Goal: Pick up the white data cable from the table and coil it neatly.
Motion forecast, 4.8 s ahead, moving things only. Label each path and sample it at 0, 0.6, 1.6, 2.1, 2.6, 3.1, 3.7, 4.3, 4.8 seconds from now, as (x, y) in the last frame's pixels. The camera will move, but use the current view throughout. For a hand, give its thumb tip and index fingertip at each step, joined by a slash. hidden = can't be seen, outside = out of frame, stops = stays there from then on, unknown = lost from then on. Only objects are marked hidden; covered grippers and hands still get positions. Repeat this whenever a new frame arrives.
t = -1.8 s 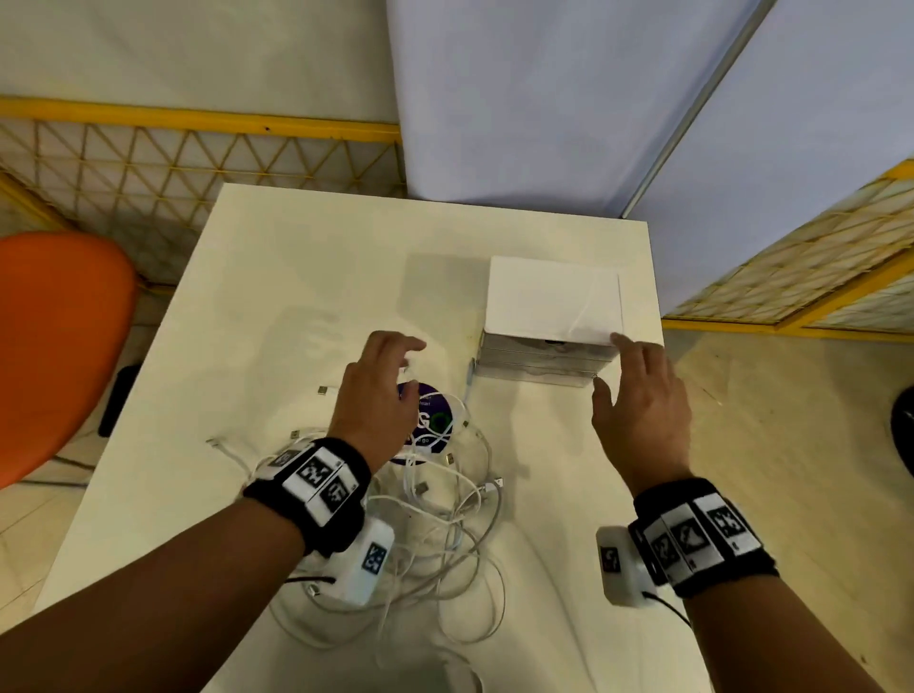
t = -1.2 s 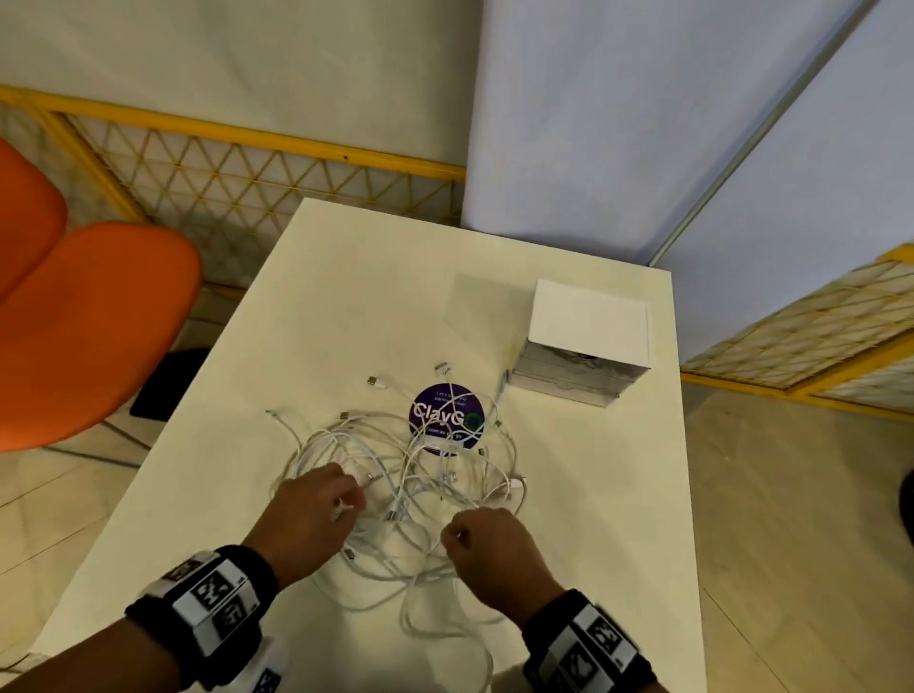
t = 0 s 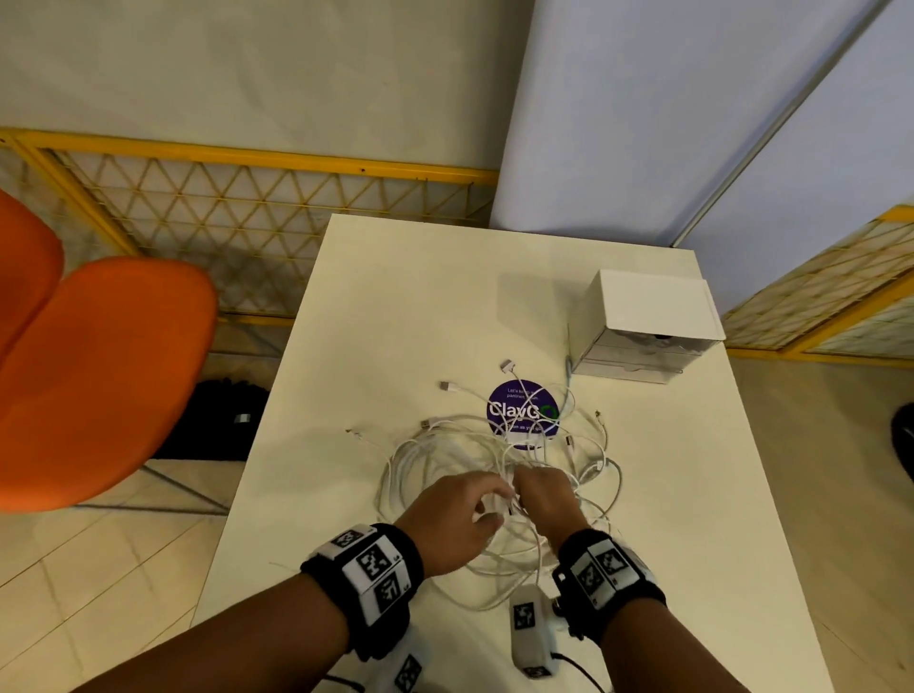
bunch of white and light blue USB cables: (500, 493) (530, 428) (579, 410) (612, 344) (577, 297) (585, 397) (593, 402) (617, 425) (545, 502)
left hand: (502, 510)/(514, 495) (565, 397)/(578, 427) (632, 371)/(575, 418) outside/(819, 314) (714, 34)/(697, 228) (618, 416)/(565, 410) (620, 406)/(583, 393) (644, 399)/(601, 381) (532, 367)/(531, 391)
right hand: (516, 477)/(509, 492) (528, 456)/(514, 454) (600, 434)/(605, 467) (561, 449)/(556, 464) (576, 467)/(576, 482) (589, 422)/(579, 442) (578, 454)/(574, 456) (602, 520)/(581, 472) (737, 471)/(733, 483)

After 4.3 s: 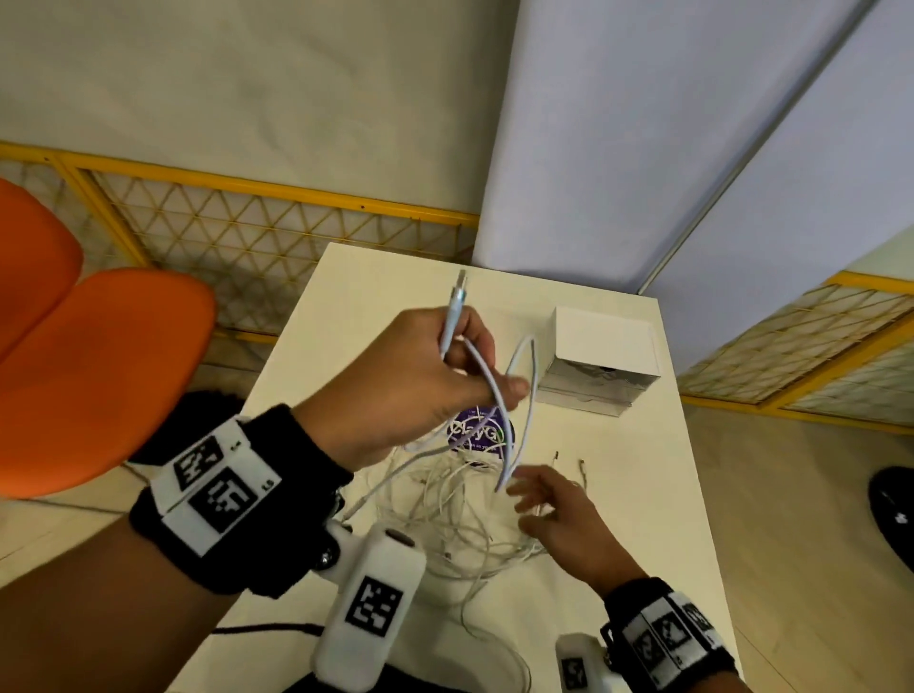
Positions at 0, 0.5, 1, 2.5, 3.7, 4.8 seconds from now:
bunch of white and light blue USB cables: (503, 414) (463, 494) (470, 508) hidden (442, 499) (429, 485)
left hand: (517, 391)/(483, 373) (444, 366)/(444, 387) (566, 366)/(465, 405) unknown
right hand: (526, 525)/(512, 481) (641, 483)/(636, 494) (639, 481)/(621, 472) unknown

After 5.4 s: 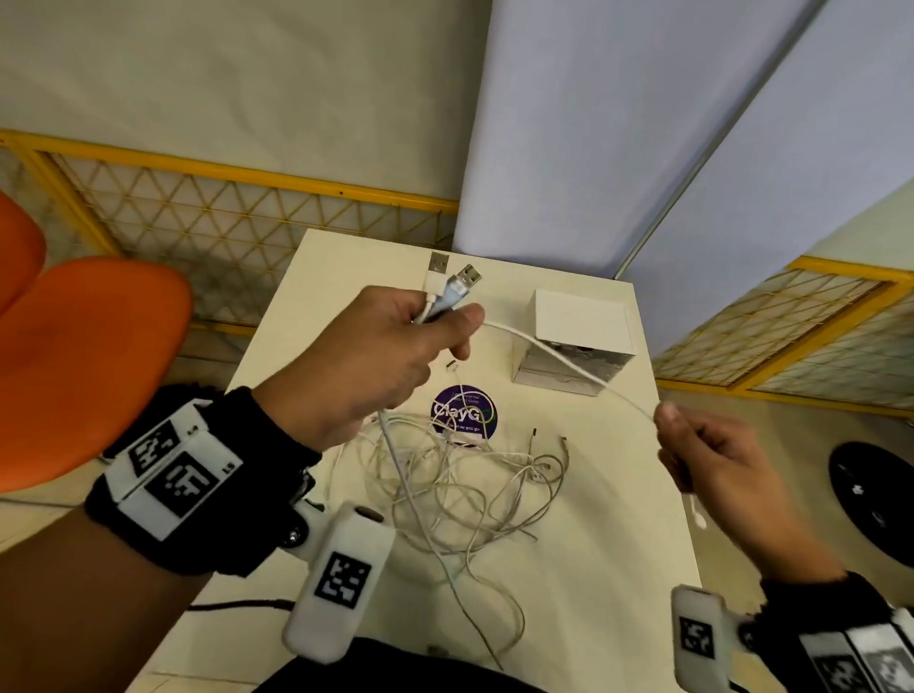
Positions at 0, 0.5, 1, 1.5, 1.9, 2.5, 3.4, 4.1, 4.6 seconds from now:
bunch of white and light blue USB cables: (400, 436) (401, 463) (455, 485) (473, 417) hidden hidden (282, 507) (409, 493) (435, 473)
left hand: (478, 312)/(459, 358) (480, 339)/(473, 397) (532, 365)/(460, 413) (466, 272)/(489, 376) unknown
right hand: (664, 408)/(701, 460) (695, 625)/(719, 668) (658, 521)/(649, 564) (466, 518)/(525, 542) unknown

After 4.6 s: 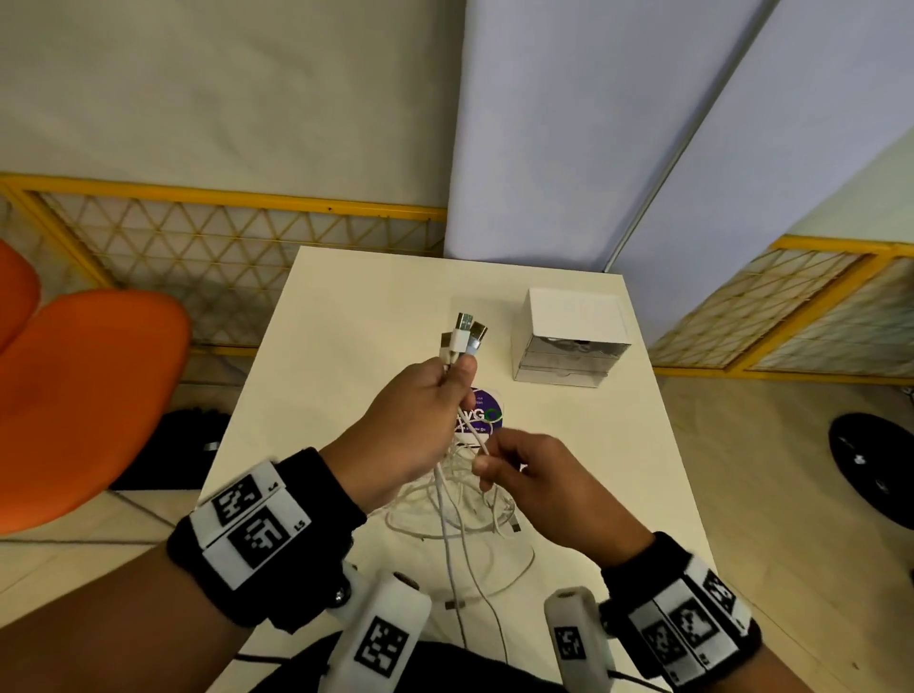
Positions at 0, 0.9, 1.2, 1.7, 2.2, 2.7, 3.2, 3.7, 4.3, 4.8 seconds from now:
bunch of white and light blue USB cables: (450, 472) (429, 506) (435, 499) (434, 499) (429, 465) (432, 496) (463, 496) (425, 489) (420, 500) (418, 493)
left hand: (470, 351)/(472, 405) (509, 411)/(503, 433) (507, 398)/(486, 420) (511, 390)/(501, 424) (470, 326)/(483, 378) (494, 416)/(471, 420) (518, 398)/(486, 431) (484, 392)/(454, 417) (490, 382)/(459, 400) (455, 376)/(465, 413)
right hand: (475, 455)/(487, 480) (497, 430)/(508, 460) (497, 432)/(498, 459) (508, 461)/(502, 486) (511, 489)/(501, 500) (494, 430)/(495, 459) (485, 446)/(489, 476) (477, 460)/(468, 458) (487, 464)/(467, 447) (665, 417)/(640, 443)

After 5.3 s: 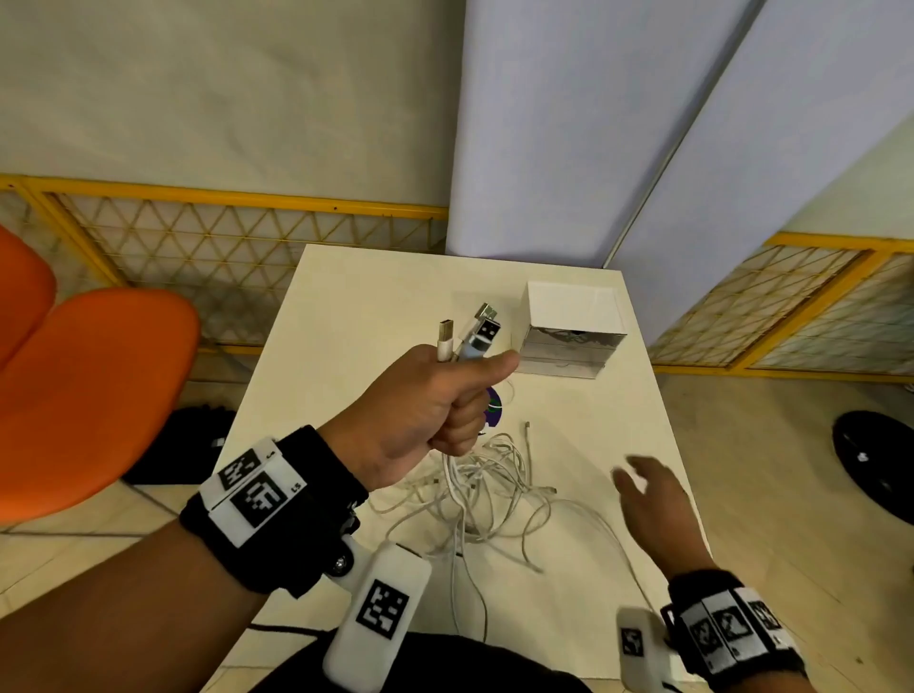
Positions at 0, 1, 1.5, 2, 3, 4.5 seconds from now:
bunch of white and light blue USB cables: (454, 479) hidden hidden hidden (372, 460) (434, 408)

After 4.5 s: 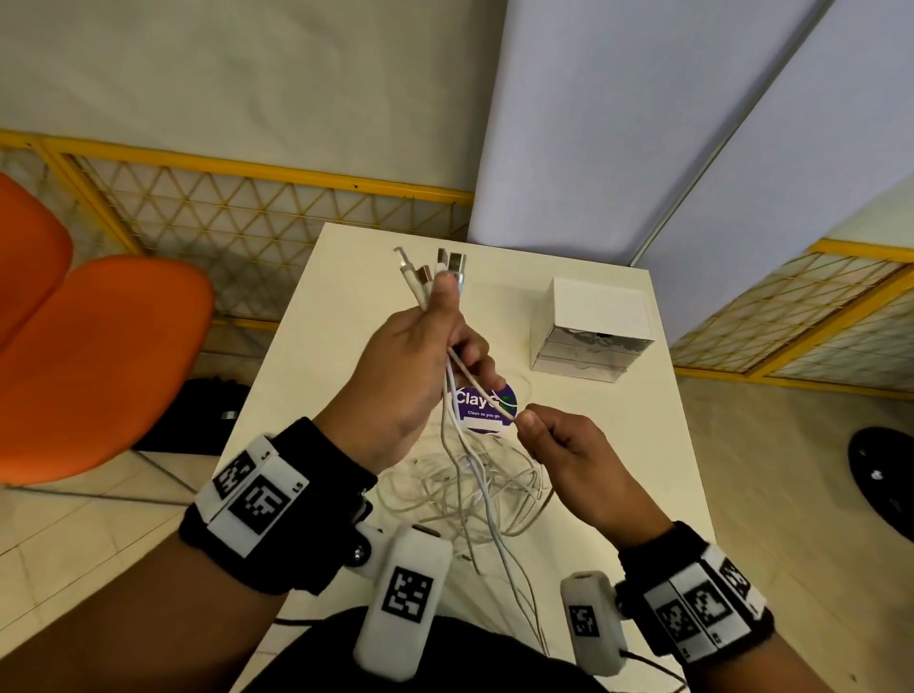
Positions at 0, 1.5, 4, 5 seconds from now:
bunch of white and light blue USB cables: (460, 421) (402, 401) (475, 486) hidden
left hand: (454, 274)/(456, 350) (366, 171)/(370, 249) (558, 330)/(469, 360) unknown
right hand: (520, 410)/(544, 455) (528, 417)/(537, 454) (669, 536)/(683, 568) unknown

